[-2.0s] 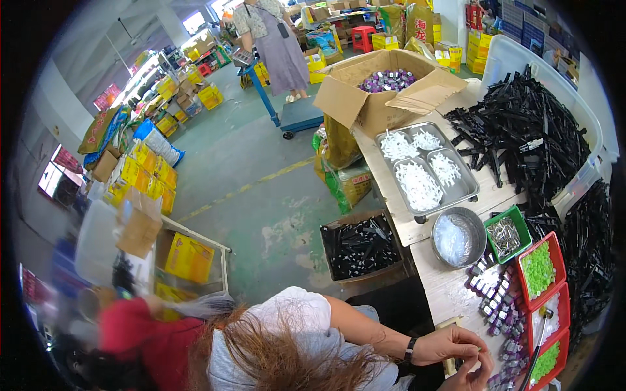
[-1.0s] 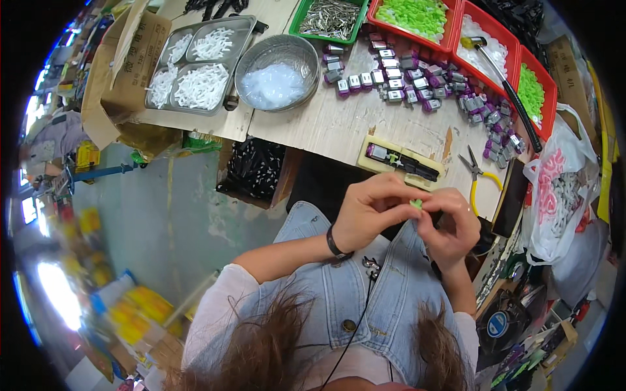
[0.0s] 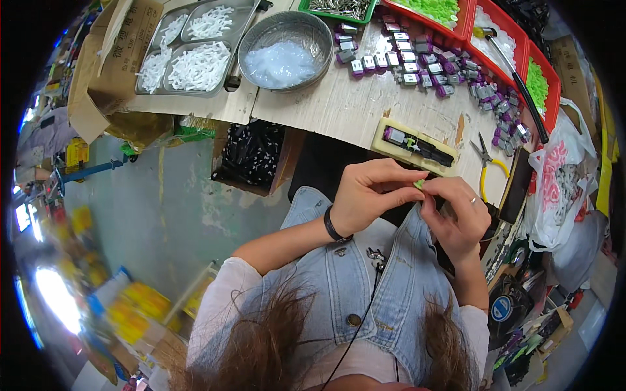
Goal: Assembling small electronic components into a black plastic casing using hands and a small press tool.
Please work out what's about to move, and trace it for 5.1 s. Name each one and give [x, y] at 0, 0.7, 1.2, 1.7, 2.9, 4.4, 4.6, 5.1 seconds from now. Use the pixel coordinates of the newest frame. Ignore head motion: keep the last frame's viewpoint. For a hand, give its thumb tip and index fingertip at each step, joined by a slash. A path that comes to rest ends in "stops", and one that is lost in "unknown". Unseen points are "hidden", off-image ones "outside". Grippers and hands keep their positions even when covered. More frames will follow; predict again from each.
small green plastic part: [420, 184] [421, 147] stops
thin white plastic stem: hidden hidden hidden hidden [280, 25] [404, 119] [412, 148] [428, 159]
left hand: [414, 193]/[422, 173] [391, 179]/[414, 147] [300, 83]/[298, 67] [222, 25]/[225, 18] [267, 24]/[274, 20] [377, 121]/[378, 111] [398, 145]/[400, 137] [410, 166]/[424, 149]
right hand: [426, 193]/[431, 186] [431, 156]/[433, 146] [430, 157]/[434, 144] [549, 162]/[556, 152] [578, 166]/[583, 160] [429, 151]/[435, 128] [437, 171]/[439, 158] [444, 181]/[448, 160]

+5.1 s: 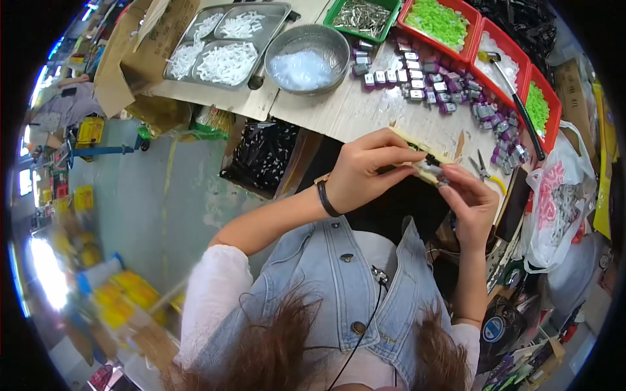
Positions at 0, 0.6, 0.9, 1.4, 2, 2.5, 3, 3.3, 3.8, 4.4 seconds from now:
small mallet with yellow head and black handle: [517, 100] [517, 100] [517, 100] [517, 100] [517, 100] [517, 100] [517, 100] [517, 100] [514, 96] [479, 200]
black plastic casing cover: hidden hidden hidden hidden [513, 26] [455, 159] [429, 160] [417, 160] [428, 163] [429, 160]
left hand: [409, 171]/[422, 155] [419, 162]/[427, 144] [414, 168]/[428, 159] [419, 173]/[430, 158] [399, 121]/[399, 87] [429, 162]/[438, 141] [408, 161]/[419, 141] [398, 164]/[407, 146] [403, 174]/[430, 146] [409, 155]/[428, 143]
right hand: [441, 191]/[446, 170] [448, 181]/[451, 168] [443, 181]/[450, 163] [518, 95]/[520, 85] [514, 29]/[513, 20] [463, 160]/[465, 140] [434, 173]/[444, 157] [425, 175]/[433, 158] [520, 120]/[536, 101] [478, 220]/[475, 224]

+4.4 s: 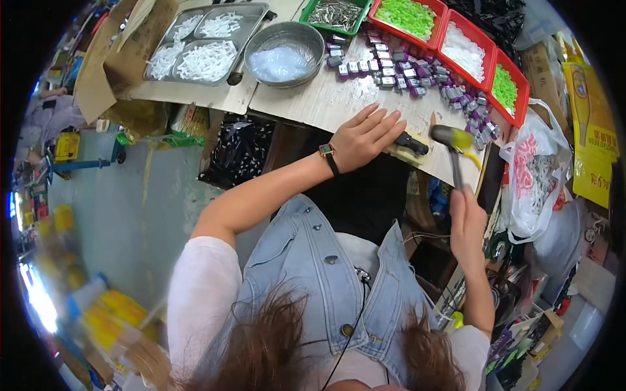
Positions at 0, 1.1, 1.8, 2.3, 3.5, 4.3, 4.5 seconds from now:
small mallet with yellow head and black handle: [457, 174] hidden [433, 138] [430, 136] [486, 83] stops
yellow-handled pliers: [469, 156] [469, 156] [469, 156] [469, 156] [473, 128] [345, 116] [337, 111]
black plastic casing with components: [405, 143] [405, 143] [405, 143] [405, 143] [363, 114] [301, 158] [261, 159]
black plastic casing cover: [405, 140] [402, 139] [398, 136] [398, 140] [363, 113] [303, 156] [262, 159]
left hand: [385, 137]/[403, 123] [393, 151]/[404, 135] [383, 156]/[400, 146] [378, 158]/[397, 147] [345, 71]/[371, 82] [319, 117]/[336, 132] [277, 146]/[281, 144]
right hand: [458, 191]/[455, 197] [488, 106]/[487, 89] [445, 158]/[446, 170] [428, 154]/[435, 162] [464, 133]/[464, 128] [351, 121]/[351, 112] [340, 125]/[345, 115]

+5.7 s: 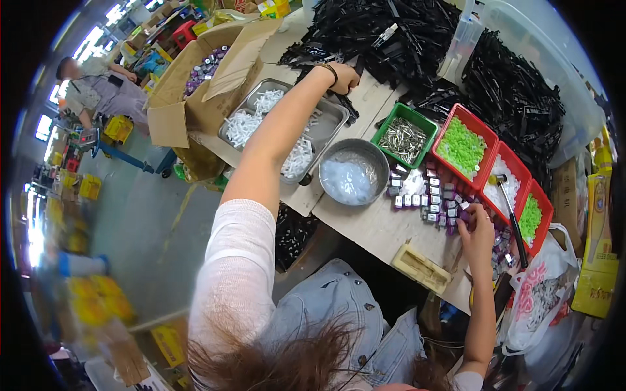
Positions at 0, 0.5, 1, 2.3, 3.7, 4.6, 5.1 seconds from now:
black plastic casing half: [344, 100] [355, 75] [428, 272] [422, 266] stops
purple and silver motor: [466, 216] [480, 220] [467, 252] hidden [445, 271] [405, 256] [407, 257]
left hand: [342, 88]/[349, 89] [360, 70]/[365, 69] [416, 264]/[424, 259] [353, 33]/[332, 14] [435, 200]/[440, 192] [399, 144]/[398, 139] [406, 149]/[404, 145]
right hand: [462, 222]/[470, 212] [475, 218]/[480, 217] [467, 253]/[466, 243] [415, 279]/[414, 275] [437, 273]/[449, 262] [412, 263]/[413, 252] [411, 266]/[413, 251]

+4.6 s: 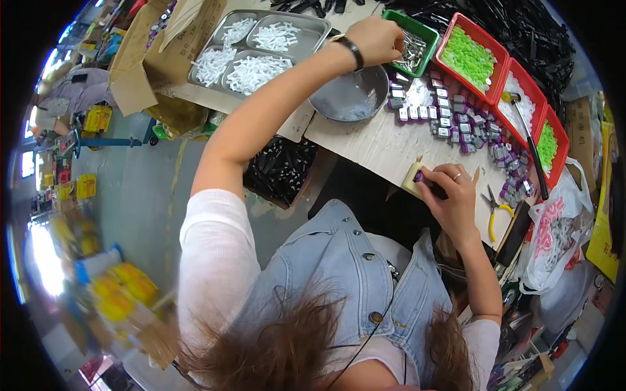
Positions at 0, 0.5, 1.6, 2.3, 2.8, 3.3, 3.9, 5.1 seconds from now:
small green plastic part: hidden hidden [471, 127] [457, 202] [442, 209] [434, 196] [437, 184] hidden
small metal pin: hidden hidden [441, 127] [447, 203] [436, 209] [433, 197] [435, 186] hidden
left hand: [396, 53]/[395, 48] [406, 59]/[402, 55] [440, 124]/[436, 126] [445, 207]/[444, 200] [431, 214]/[434, 206] [420, 203]/[425, 198] [418, 206]/[423, 201] [454, 189]/[455, 181]
right hand: [427, 185]/[427, 173] [426, 189]/[427, 171] [471, 130]/[470, 118] [455, 205]/[459, 192] [438, 212]/[441, 205] [442, 191]/[445, 185] [442, 195]/[444, 187] [496, 144]/[497, 138]

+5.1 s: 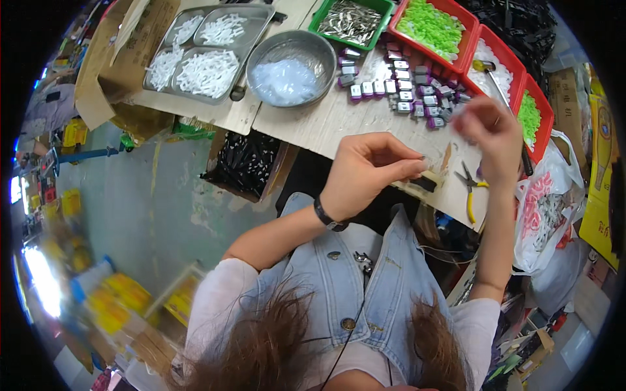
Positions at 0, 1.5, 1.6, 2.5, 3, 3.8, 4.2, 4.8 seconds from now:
small translucent white plastic part: hidden hidden hidden hidden hidden [418, 184] [410, 189] [404, 174]
small metal pin: [426, 160] [412, 193] [405, 192] [389, 169] [289, 184] [417, 190] [409, 192] [402, 176]
left hand: [417, 168]/[417, 159] [408, 187]/[409, 179] [404, 186]/[405, 179] [382, 172]/[379, 167] [290, 184]/[285, 179] [412, 193]/[411, 186] [397, 197]/[400, 191] [395, 180]/[394, 175]
right hand: [468, 114]/[468, 107] [524, 366]/[525, 368] [521, 363]/[523, 364] [545, 265]/[547, 266] [486, 79]/[485, 75] [422, 191]/[427, 182] [414, 190]/[419, 181] [412, 181]/[412, 172]

